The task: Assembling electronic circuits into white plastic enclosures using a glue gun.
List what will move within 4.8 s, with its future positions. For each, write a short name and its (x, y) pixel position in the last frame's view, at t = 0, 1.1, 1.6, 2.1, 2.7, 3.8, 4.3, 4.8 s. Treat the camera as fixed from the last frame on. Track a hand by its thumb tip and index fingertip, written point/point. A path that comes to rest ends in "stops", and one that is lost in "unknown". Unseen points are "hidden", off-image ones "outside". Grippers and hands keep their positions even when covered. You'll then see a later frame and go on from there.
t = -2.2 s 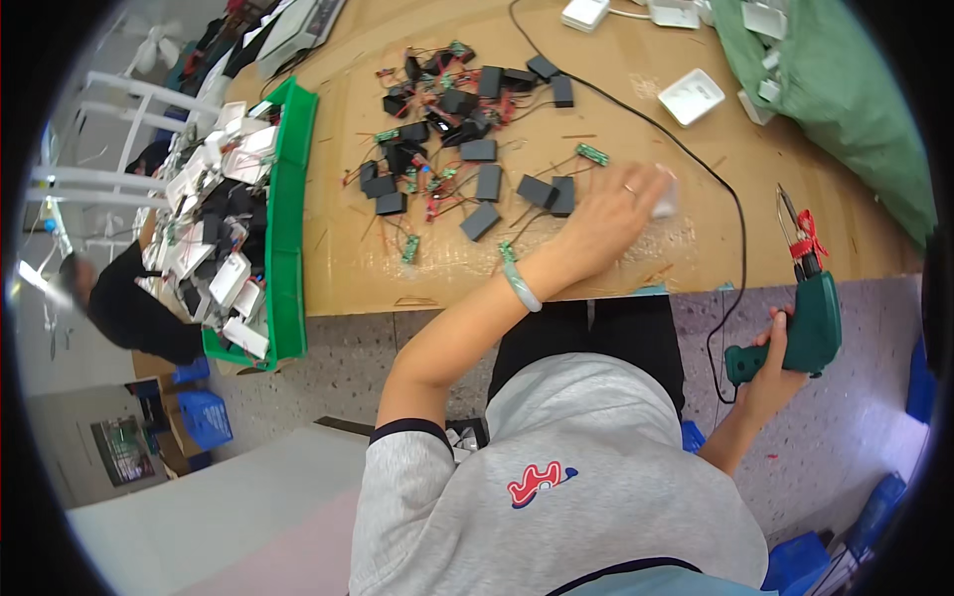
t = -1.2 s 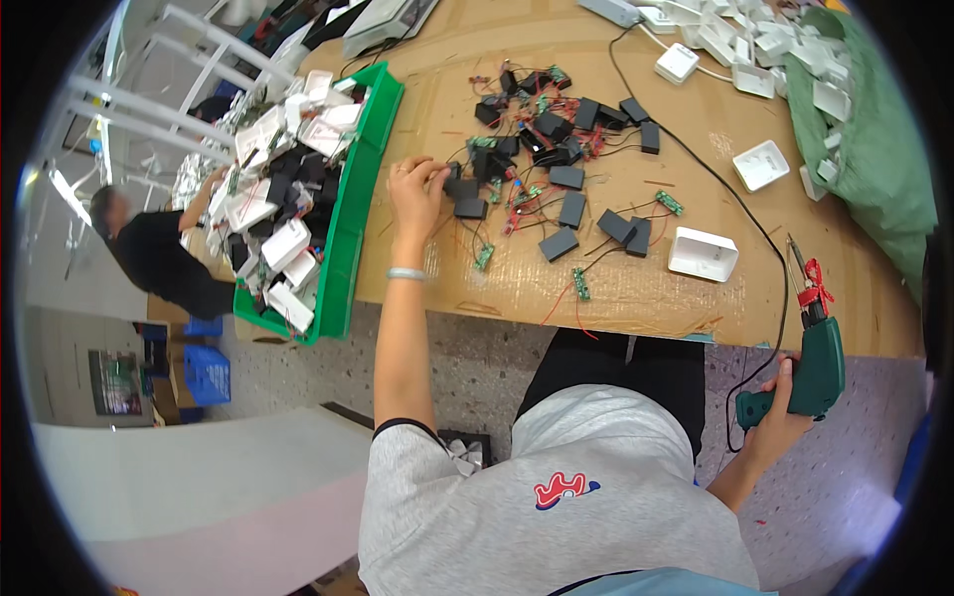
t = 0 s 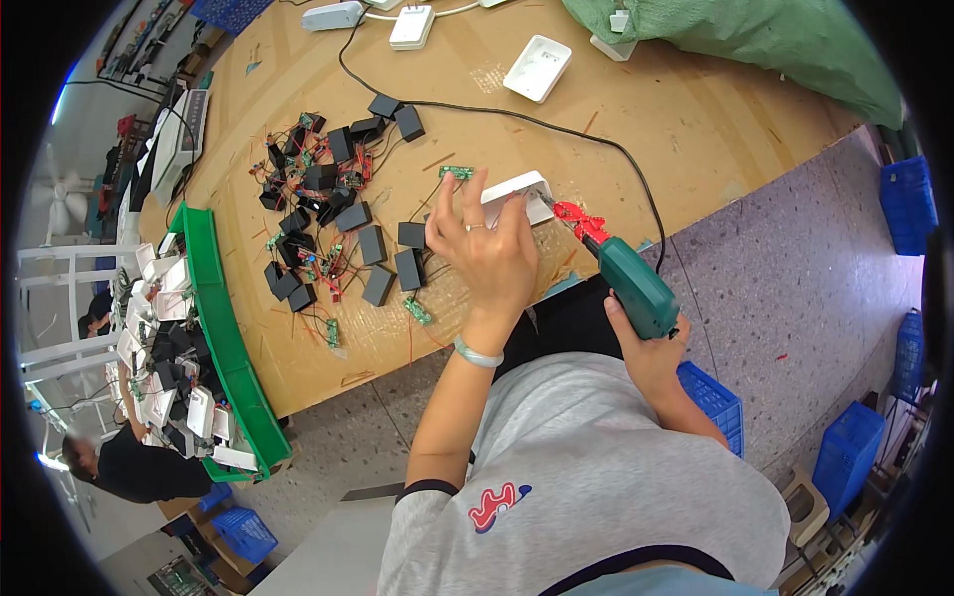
green soldering gun with red ribbon: (632, 279) (621, 270) (620, 270) (617, 270) (641, 286) (647, 298) (623, 281) (620, 278)

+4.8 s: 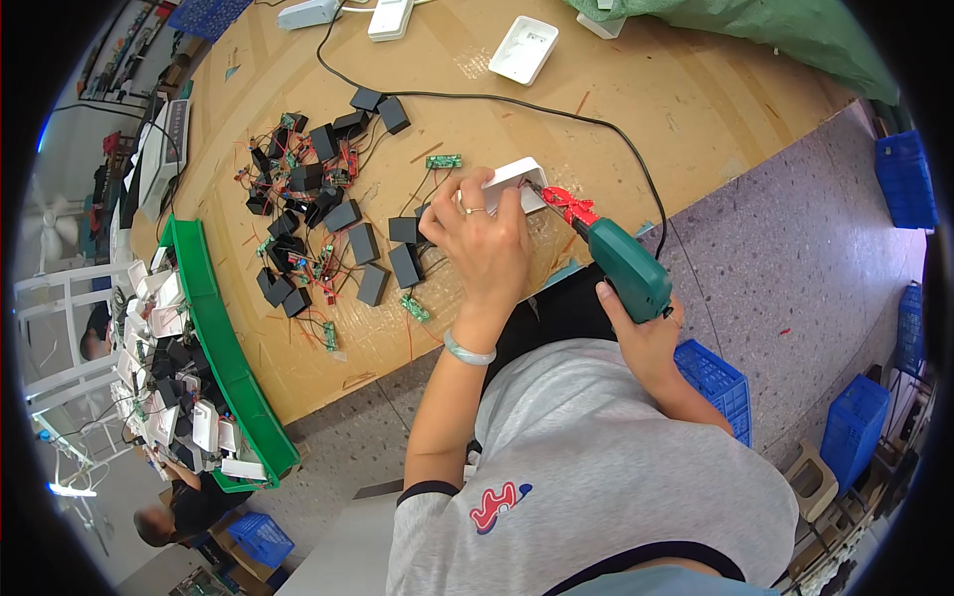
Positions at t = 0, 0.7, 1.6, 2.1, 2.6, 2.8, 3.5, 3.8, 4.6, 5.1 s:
green soldering gun with red ribbon: (622, 262) (620, 261) (626, 260) (627, 259) (644, 273) (633, 266) (627, 259) stops
right hand: (604, 286)/(614, 273) (601, 288)/(613, 271) (599, 286)/(609, 276) (599, 288)/(605, 278) (612, 299)/(619, 292) (608, 294)/(614, 283) (598, 288)/(603, 276) stops

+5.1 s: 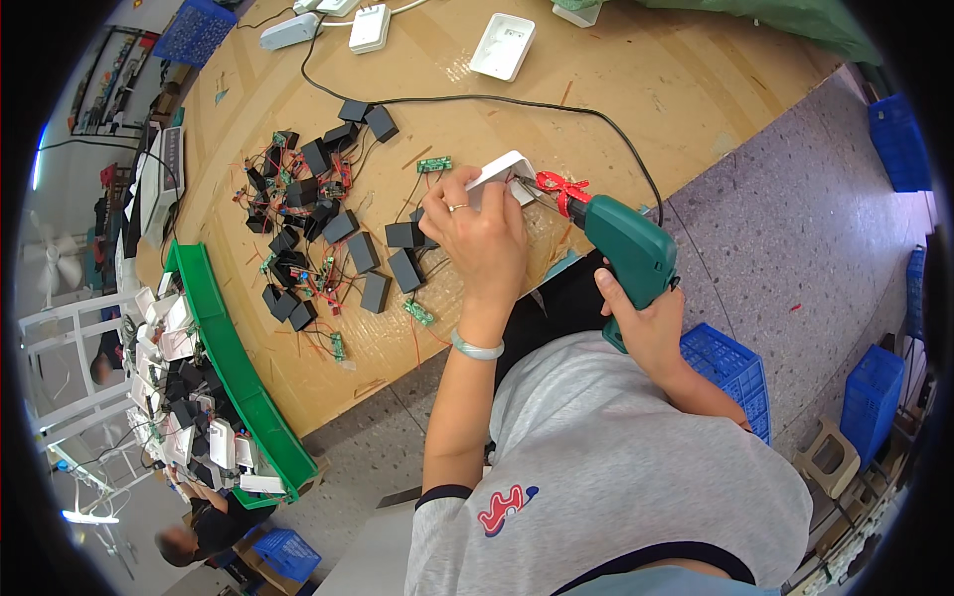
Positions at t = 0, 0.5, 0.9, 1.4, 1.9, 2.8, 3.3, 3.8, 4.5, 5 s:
green soldering gun with red ribbon: (625, 244) (658, 256) (677, 254) (677, 258) (712, 222) (691, 197) (749, 174) (751, 206) (724, 187) (724, 205)
white plastic enclosure: (505, 176) (507, 178) (505, 177) (503, 178) (362, 186) hidden hidden hidden hidden hidden
white plastic enclosure: (502, 46) (502, 46) (502, 46) (502, 46) (502, 46) (502, 46) (495, 49) (483, 177) (496, 174) (496, 174)
left hand: (506, 194)/(502, 193) (506, 193)/(501, 192) (502, 190)/(497, 186) (502, 188)/(493, 183) (360, 191)/(366, 192) (117, 390)/(115, 412) (502, 63)/(454, 48) (496, 208)/(459, 164) (302, 310)/(289, 288) (268, 260)/(269, 250)
right hand: (600, 275)/(603, 267) (627, 287)/(630, 270) (645, 285)/(648, 262) (643, 292)/(648, 267) (680, 251)/(682, 233) (688, 208)/(660, 199) (738, 189)/(716, 174) (732, 225)/(717, 205) (702, 217)/(689, 196) (700, 235)/(690, 212)

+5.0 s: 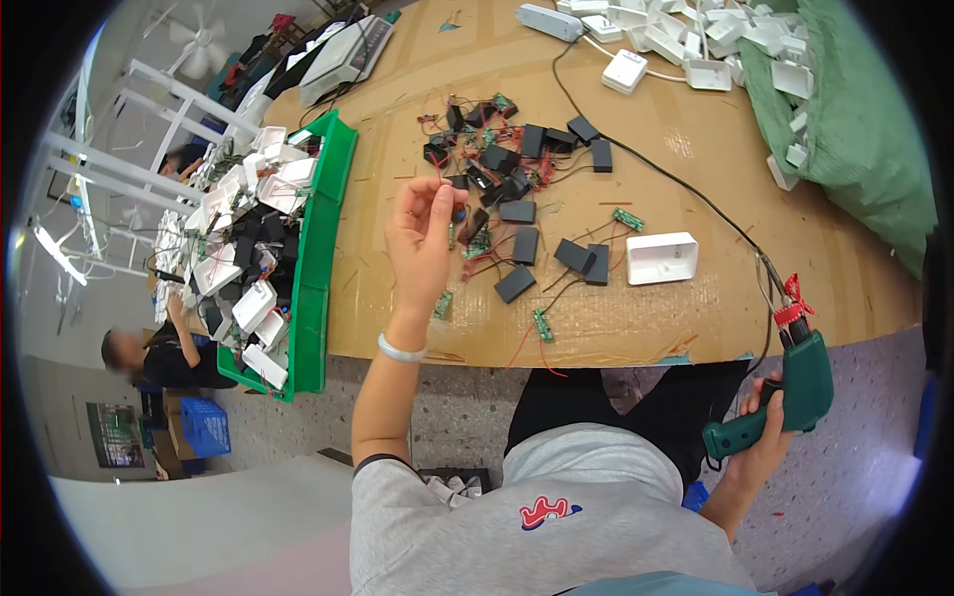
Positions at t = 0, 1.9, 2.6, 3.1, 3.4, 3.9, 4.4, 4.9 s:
green soldering gun with red ribbon: (803, 378) (723, 345) (725, 340) stops
left hand: (450, 191)/(456, 184) (653, 267)/(651, 261) stops
right hand: (776, 392)/(777, 372) (699, 363)/(712, 351) (703, 358)/(714, 344) stops

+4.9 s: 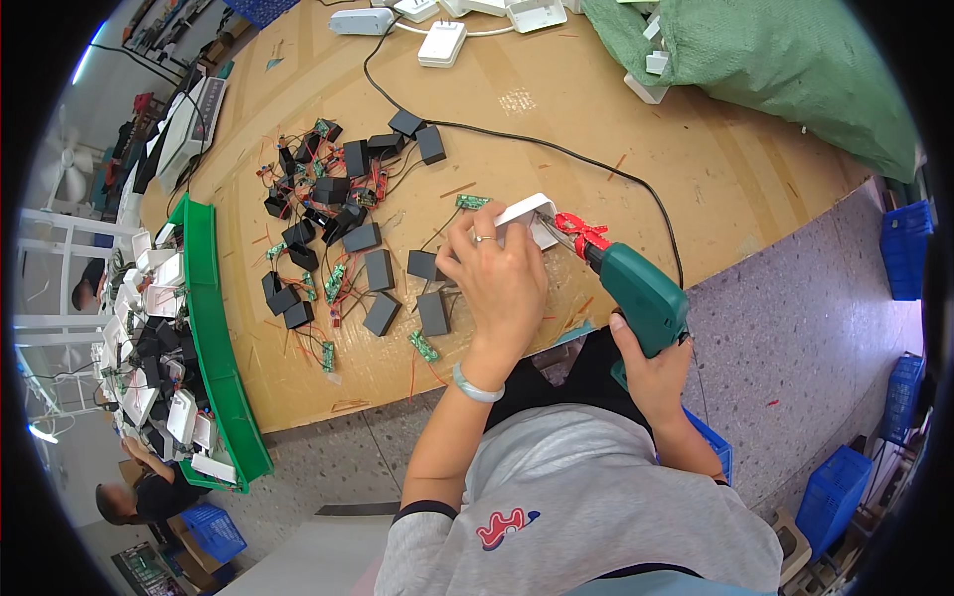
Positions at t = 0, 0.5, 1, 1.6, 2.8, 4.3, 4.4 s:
green soldering gun with red ribbon: (639, 292) (645, 292) (669, 308) (657, 316) (634, 292) (669, 312) (672, 314)
right hand: (616, 318)/(622, 306) (619, 321)/(624, 307) (641, 337)/(650, 309) (633, 341)/(643, 316) (616, 318)/(623, 300) (642, 340)/(649, 312) (643, 343)/(650, 311)

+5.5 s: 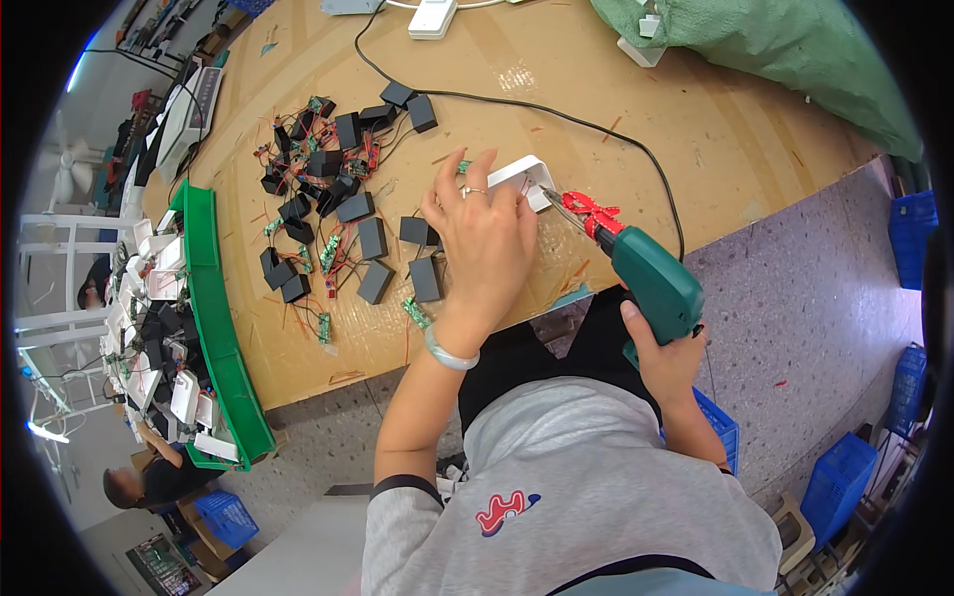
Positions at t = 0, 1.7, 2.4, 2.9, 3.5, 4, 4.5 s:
green soldering gun with red ribbon: (651, 277) (634, 262) (675, 274) (677, 281) (691, 287) (690, 290) (656, 276)
right hand: (628, 305)/(634, 281) (616, 291)/(626, 269) (648, 303)/(656, 275) (650, 311)/(660, 279) (661, 317)/(672, 280) (660, 320)/(672, 283) (633, 304)/(640, 280)

